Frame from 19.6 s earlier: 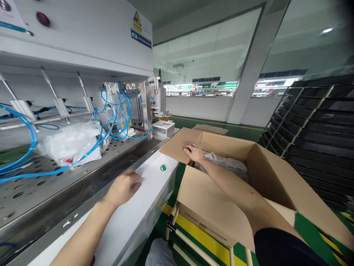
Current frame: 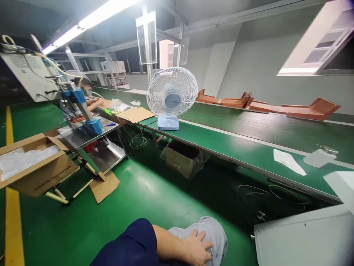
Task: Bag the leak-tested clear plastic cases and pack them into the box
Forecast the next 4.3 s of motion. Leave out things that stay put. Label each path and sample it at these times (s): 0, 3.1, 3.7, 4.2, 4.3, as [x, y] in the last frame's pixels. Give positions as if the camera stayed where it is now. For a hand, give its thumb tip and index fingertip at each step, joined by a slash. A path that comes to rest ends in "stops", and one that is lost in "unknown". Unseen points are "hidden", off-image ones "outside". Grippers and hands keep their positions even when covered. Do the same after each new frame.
left hand: outside/[207, 259] outside outside stops

